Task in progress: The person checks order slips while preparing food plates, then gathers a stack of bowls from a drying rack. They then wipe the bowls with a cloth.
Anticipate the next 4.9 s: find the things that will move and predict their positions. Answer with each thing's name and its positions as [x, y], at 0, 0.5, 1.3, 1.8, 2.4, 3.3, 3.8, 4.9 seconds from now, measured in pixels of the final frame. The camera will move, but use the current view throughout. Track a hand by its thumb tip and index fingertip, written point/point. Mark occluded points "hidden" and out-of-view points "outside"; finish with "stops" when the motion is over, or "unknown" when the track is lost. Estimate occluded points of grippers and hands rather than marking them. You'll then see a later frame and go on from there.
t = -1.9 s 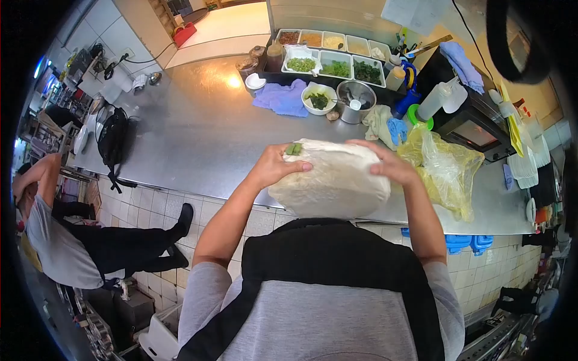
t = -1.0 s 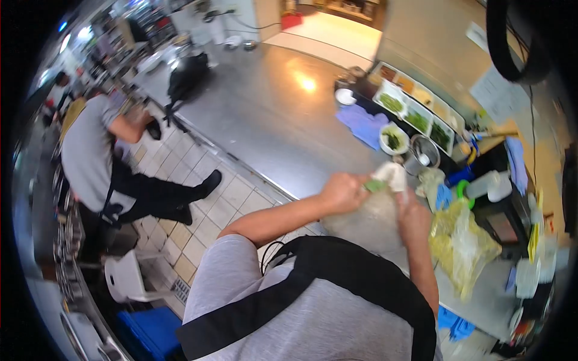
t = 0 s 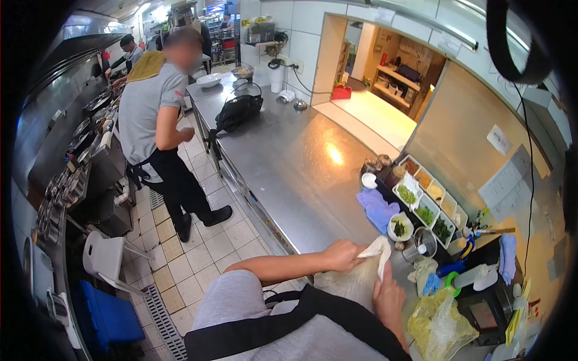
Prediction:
stack of thin white flatbread wrappers: [359, 273] [371, 277] [368, 280] [355, 275] [361, 266] [361, 266] [386, 259] [431, 333]
left hand: [363, 260]/[369, 244] [373, 265]/[383, 236] [363, 267]/[369, 251] [371, 256]/[376, 241] [359, 254]/[365, 232] [353, 261]/[359, 241] [382, 241]/[383, 232] [279, 163]/[267, 142]
right hand: [377, 281]/[390, 262] [399, 275]/[402, 261] [391, 270]/[400, 262] [375, 284]/[386, 262] [381, 263]/[386, 247] [377, 258]/[383, 248] [404, 286]/[410, 277] [442, 360]/outside

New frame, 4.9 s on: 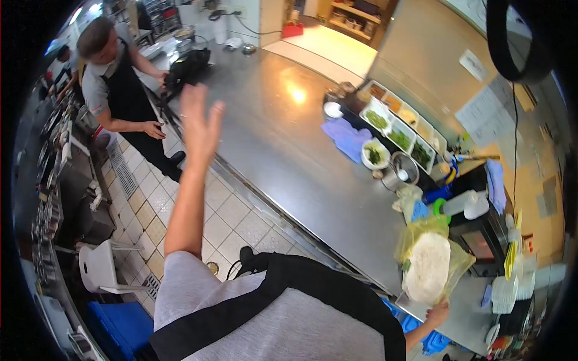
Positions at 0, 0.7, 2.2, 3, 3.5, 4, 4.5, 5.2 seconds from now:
white printed order slip: hidden hidden [205, 18] [255, 48] [299, 58] [323, 87] [376, 146] [371, 156]
white printed order slip: hidden hidden [194, 12] [241, 38] [267, 66] [289, 100] [349, 148] [377, 128]
left hand: [220, 105]/[204, 87] [176, 10]/[165, 5] [183, 8]/[186, 10] [240, 34]/[244, 30] [270, 68]/[272, 61] [301, 89]/[308, 90] [371, 137]/[372, 139] [377, 133]/[381, 145]
right hand: [444, 295]/[439, 302] [344, 191]/[355, 178] [239, 54]/[230, 33] [264, 39]/[258, 65] [307, 59]/[306, 58] [329, 95]/[328, 89] [381, 157]/[380, 150] [380, 160]/[388, 152]

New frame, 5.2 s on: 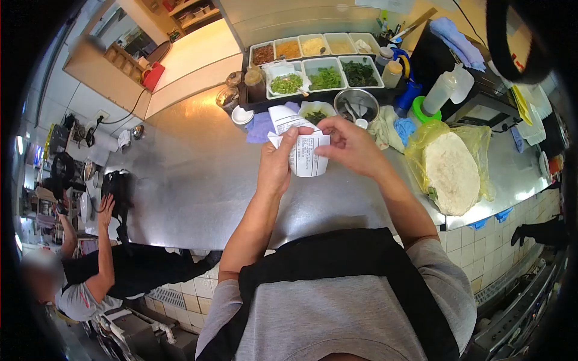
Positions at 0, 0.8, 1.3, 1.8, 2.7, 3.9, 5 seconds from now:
white printed order slip: [309, 154] [347, 176] [307, 180] [307, 182] [292, 186] [292, 182] [289, 165]
white printed order slip: [286, 120] [335, 135] [319, 164] [321, 166] [304, 170] [304, 166] [296, 137]
clear plastic squeeze bottle: [439, 93] [439, 93] [439, 92] [432, 92] [399, 80] stops
container with green lid: [426, 110] [426, 110] [424, 111] [413, 112] [391, 109] stops
left hand: [291, 127]/[308, 131] [334, 166]/[333, 159] [305, 186]/[304, 181] [305, 185]/[305, 184] [290, 188]/[291, 186] [290, 184]/[291, 183] [285, 163]/[290, 152]
right hand: [322, 147]/[322, 128] [354, 168]/[351, 160] [423, 114]/[437, 105] [411, 117]/[428, 105] [405, 102]/[408, 92] [411, 75]/[411, 83] [430, 97]/[418, 88]

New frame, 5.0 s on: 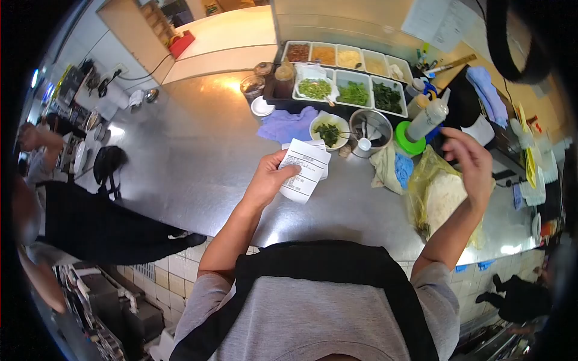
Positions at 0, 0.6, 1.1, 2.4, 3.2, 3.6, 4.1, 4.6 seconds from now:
white printed order slip: [303, 171] [304, 170] [304, 165] outside outside outside outside outside
white printed order slip: [316, 145] [295, 140] [297, 136] [244, 173] [244, 171] [244, 173] [242, 167] [251, 185]
left hand: [299, 168]/[307, 159] [302, 167]/[314, 156] [302, 165]/[314, 154] [243, 180]/[244, 172] [244, 179]/[246, 172] [244, 181]/[246, 173] [229, 164]/[233, 159] [211, 172]/[248, 168]
right hand: [454, 143]/[446, 132] [340, 155]/[331, 149] [339, 154]/[305, 121] outside outside outside outside [276, 210]/[278, 195]

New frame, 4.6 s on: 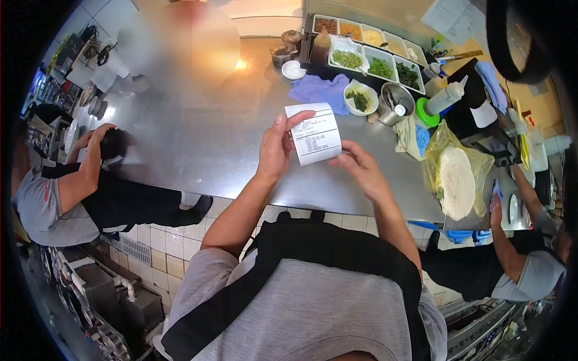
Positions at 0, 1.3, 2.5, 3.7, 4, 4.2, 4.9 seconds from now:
white printed order slip: [313, 133] [187, 266] [164, 332] [157, 304] [155, 297] [158, 298] [146, 284]
left hand: [278, 114]/[312, 115] [158, 294]/[165, 269] [170, 344]/[170, 340] [163, 317]/[161, 317] [159, 313]/[157, 311] [162, 310]/[160, 307] [150, 289]/[146, 287]
right hand: [336, 159]/[333, 146] [204, 258]/[199, 253] [156, 322]/[155, 322] [154, 289]/[153, 294] [148, 278]/[147, 282] [138, 261]/[137, 265] [111, 255]/[99, 248]

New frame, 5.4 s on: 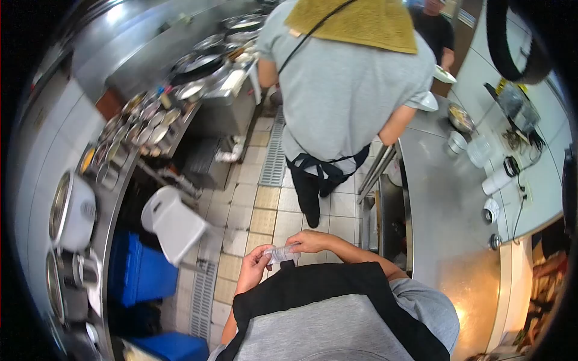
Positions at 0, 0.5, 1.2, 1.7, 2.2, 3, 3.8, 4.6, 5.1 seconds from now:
white printed order slip: [282, 255] [426, 100] [430, 81] [437, 92] hidden hidden hidden hidden hidden
white plate with meat and green beans: hidden [441, 98] [441, 98] [441, 98] [441, 98] [476, 216] outside outside outside
white plate with meat and green beans: hidden [422, 144] [422, 144] [422, 144] [422, 144] [429, 152] [461, 291] [477, 303] [477, 303]
left hand: [271, 255]/[273, 246] [280, 193]/[281, 182] [313, 178]/[309, 169] [327, 178]/[324, 169] [379, 171]/[384, 166] [414, 145]/[414, 145] [452, 284]/[453, 281] [447, 334]/[444, 330] [431, 350]/[436, 339]
right hand: [291, 255]/[287, 248] [419, 106]/[418, 106] [426, 86]/[423, 85] [434, 94]/[432, 93] [481, 156]/[485, 154] [459, 257]/[467, 262] outside outside unknown

